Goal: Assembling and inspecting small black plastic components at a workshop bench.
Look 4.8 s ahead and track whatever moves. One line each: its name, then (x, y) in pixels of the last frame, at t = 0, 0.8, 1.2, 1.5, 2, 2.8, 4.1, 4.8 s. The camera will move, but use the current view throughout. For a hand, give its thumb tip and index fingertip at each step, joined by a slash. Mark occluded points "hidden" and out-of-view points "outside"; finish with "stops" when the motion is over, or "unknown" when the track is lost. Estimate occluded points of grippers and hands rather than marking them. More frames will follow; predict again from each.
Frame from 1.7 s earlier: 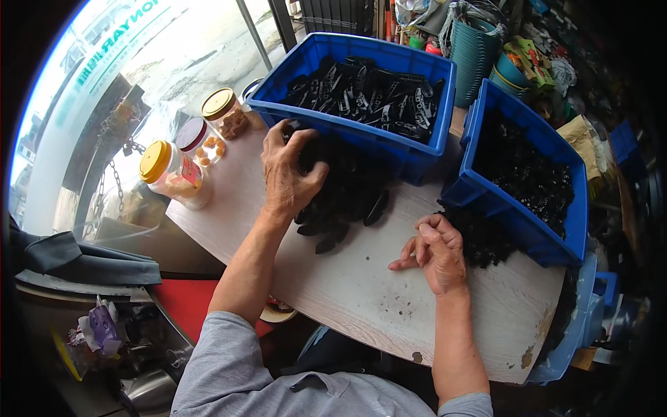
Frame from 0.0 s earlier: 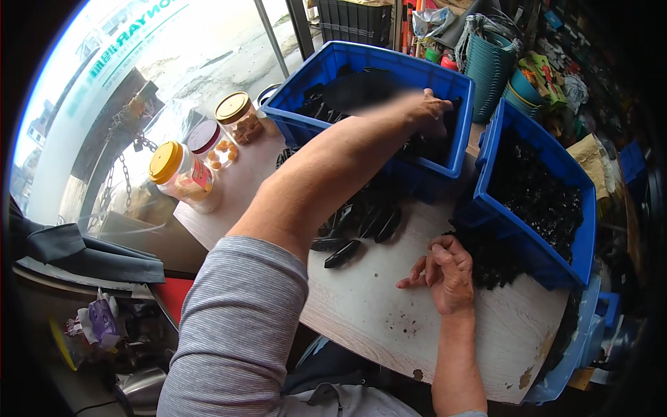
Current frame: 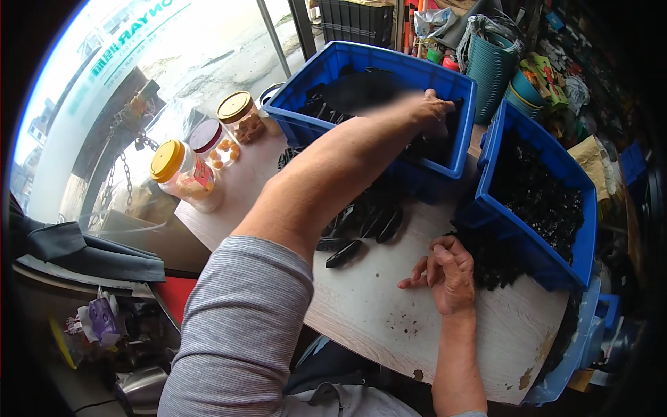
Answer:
handful of black plastic housings: hidden (462, 121) (459, 102) (446, 83) (316, 120) hidden hidden hidden
left hand: (440, 131)/(447, 110) (469, 131)/(470, 115) (462, 115)/(461, 96) (456, 100)/(448, 73) (333, 134)/(321, 111) (396, 102)/(375, 66) (422, 115)/(418, 85) (400, 112)/(403, 91)
right hand: (440, 247)/(431, 246) (468, 236)/(461, 236) (469, 239)/(461, 241) (459, 239)/(453, 237) (445, 246)/(438, 244) (455, 243)/(447, 241) (460, 237)/(454, 237) (447, 240)/(440, 239)

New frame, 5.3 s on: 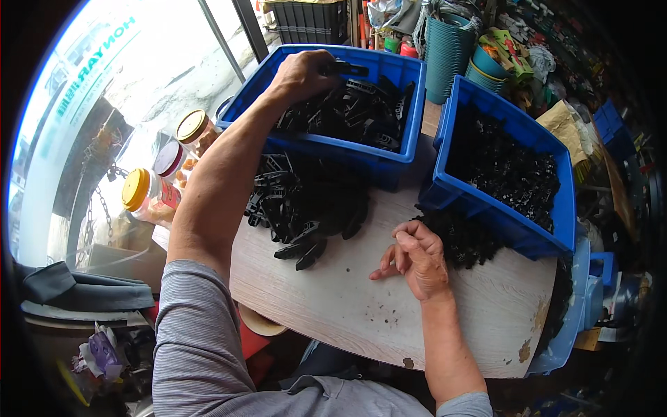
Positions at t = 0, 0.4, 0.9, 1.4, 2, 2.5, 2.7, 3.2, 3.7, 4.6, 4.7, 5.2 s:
handful of black plastic housings: (338, 69) (251, 58) (232, 157) (250, 176) hidden hidden hidden hidden hidden hidden hidden hidden
handful of black plastic housings: hidden hidden hidden hidden hidden (293, 114) (289, 113) (295, 113) (298, 101) (223, 112) (215, 133) (251, 185)
left hand: (337, 80)/(333, 62) (267, 73)/(252, 56) (236, 166)/(226, 154) (257, 181)/(244, 162) (304, 126)/(282, 96) (295, 129)/(293, 110) (290, 125)/(290, 111) (295, 122)/(292, 110) (299, 116)/(297, 100) (245, 117)/(217, 91) (239, 137)/(209, 115) (265, 189)/(256, 168)
right hand: (402, 235)/(395, 236) (396, 238)/(388, 238) (391, 240)/(383, 242) (393, 242)/(385, 240) (391, 243)/(385, 241) (388, 247)/(382, 246) (386, 248)/(379, 247) (386, 248)/(379, 247) (390, 248)/(383, 247) (390, 244)/(383, 243) (388, 245)/(382, 244) (385, 245)/(378, 244)

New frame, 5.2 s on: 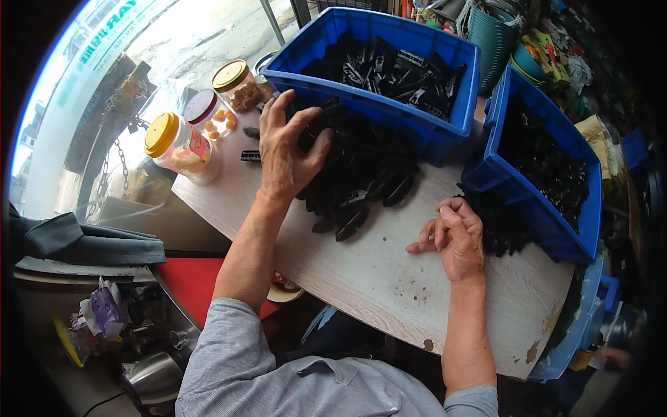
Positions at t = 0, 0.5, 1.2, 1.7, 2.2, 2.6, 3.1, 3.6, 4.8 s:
oblong black plastic housing: (352, 223) (352, 223) (381, 232) (384, 259) (393, 288) (377, 310) (378, 305) (378, 305) (402, 344)
small black plastic clip: hidden hidden hidden hidden hidden (491, 309) (419, 344) (416, 347) (431, 356)
left hand: (324, 134)/(318, 110) (346, 239)/(342, 227) (369, 259)/(372, 240) (372, 289)/(367, 275) (377, 318)/(370, 303) (355, 334)/(350, 322) (410, 351)/(416, 336) (407, 353)/(408, 348) (401, 351)/(403, 336)
right hand: (446, 208)/(437, 207) (443, 215)/(435, 213) (447, 232)/(440, 229) (484, 285)/(482, 280) (499, 292)/(499, 292) (492, 311)/(490, 310) (418, 356)/(416, 351) (414, 356)/(419, 345) (436, 364)/(439, 356)

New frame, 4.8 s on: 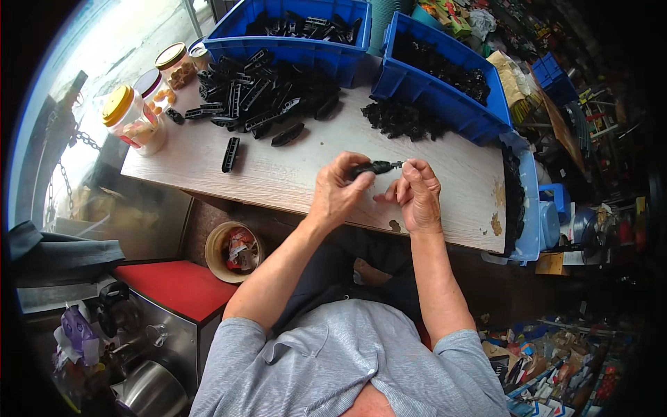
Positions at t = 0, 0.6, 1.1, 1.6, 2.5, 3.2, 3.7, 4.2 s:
oblong black plastic housing: (370, 168) (371, 183) (381, 185) (378, 190) hidden hidden hidden hidden
oblong black plastic housing: (288, 134) (288, 134) (288, 134) (288, 134) (345, 152) stops
small black plastic clip: (398, 165) (386, 178) hidden hidden hidden hidden hidden hidden
small black plastic clip: hidden hidden hidden hidden hidden (432, 131) (439, 144) (421, 160)
left hand: (372, 174)/(367, 163) (383, 188)/(379, 183) (375, 174)/(374, 181) (374, 181)/(375, 186) (346, 158)/(350, 145) (336, 185)/(338, 176) (381, 183)/(381, 176) (418, 163)/(418, 161)
right hand: (406, 167)/(405, 164) (392, 176)/(394, 173) (395, 174)/(394, 177) (391, 176)/(389, 194) (468, 155)/(465, 159) (433, 130)/(435, 133) (442, 146)/(442, 149) (424, 167)/(422, 167)

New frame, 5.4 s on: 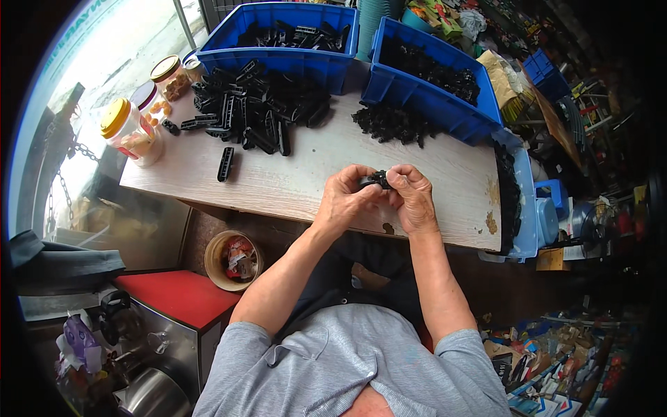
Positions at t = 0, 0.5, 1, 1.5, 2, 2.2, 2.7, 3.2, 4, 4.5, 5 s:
oblong black plastic housing: (374, 180) (375, 181) (378, 194) (484, 169) hidden hidden hidden hidden hidden hidden hidden
oblong black plastic housing: (225, 164) (225, 164) (225, 164) (235, 155) (304, 168) (326, 164) (321, 167) (321, 167) (321, 167) (325, 175) (364, 197)
small black plastic clip: hidden hidden hidden hidden hidden hidden (422, 138) (417, 155) (391, 187) (371, 192) (369, 200)
left hand: (379, 185)/(379, 177) (365, 174)/(364, 179) (365, 193)/(360, 188) (237, 166)/(235, 151) (302, 174)/(299, 160) (321, 171)/(317, 157) (323, 195)/(321, 187) (371, 186)/(369, 178) (383, 179)/(382, 185) (312, 193)/(310, 181) (358, 213)/(362, 200)
right hand: (391, 173)/(391, 171) (381, 173)/(384, 176) (387, 182)/(390, 201) (493, 170)/(481, 181) (442, 144)/(442, 149) (425, 136)/(427, 141) (424, 139)/(426, 141) (422, 155)/(423, 159) (393, 188)/(393, 187) (384, 192)/(383, 193) (375, 198)/(375, 196)

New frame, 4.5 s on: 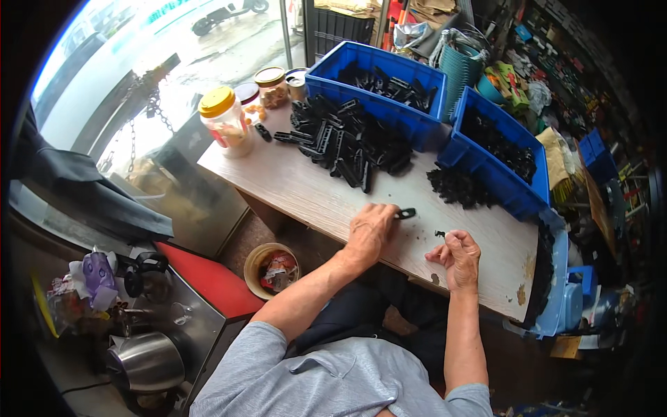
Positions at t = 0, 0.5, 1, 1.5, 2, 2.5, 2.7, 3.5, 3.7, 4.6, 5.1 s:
oblong black plastic housing: (401, 214) (427, 239) (431, 238) (434, 238) (506, 233) hidden hidden hidden hidden hidden hidden
oblong black plastic housing: hidden hidden hidden hidden hidden (413, 202) (431, 211) (421, 202) stops
small black plastic clip: hidden hidden hidden hidden hidden hidden hidden (478, 201) (477, 210) (442, 230) (446, 229)
left hand: (396, 224)/(397, 214) (428, 246)/(432, 238) (431, 229)/(430, 234) (433, 232)/(434, 234) (366, 181)/(377, 167) (411, 214)/(423, 202) (421, 219)/(432, 208) (417, 212)/(421, 202) (420, 203)/(420, 193) (436, 229)/(435, 230) (417, 213)/(416, 200)
right hand: (449, 235)/(448, 236) (442, 238)/(442, 237) (438, 230)/(439, 231) (441, 230)/(443, 245) (516, 234)/(505, 243) (499, 216)/(497, 221) (485, 201)/(484, 206) (482, 204)/(481, 209) (482, 213)/(482, 218) (445, 235)/(446, 229) (453, 232)/(452, 230)

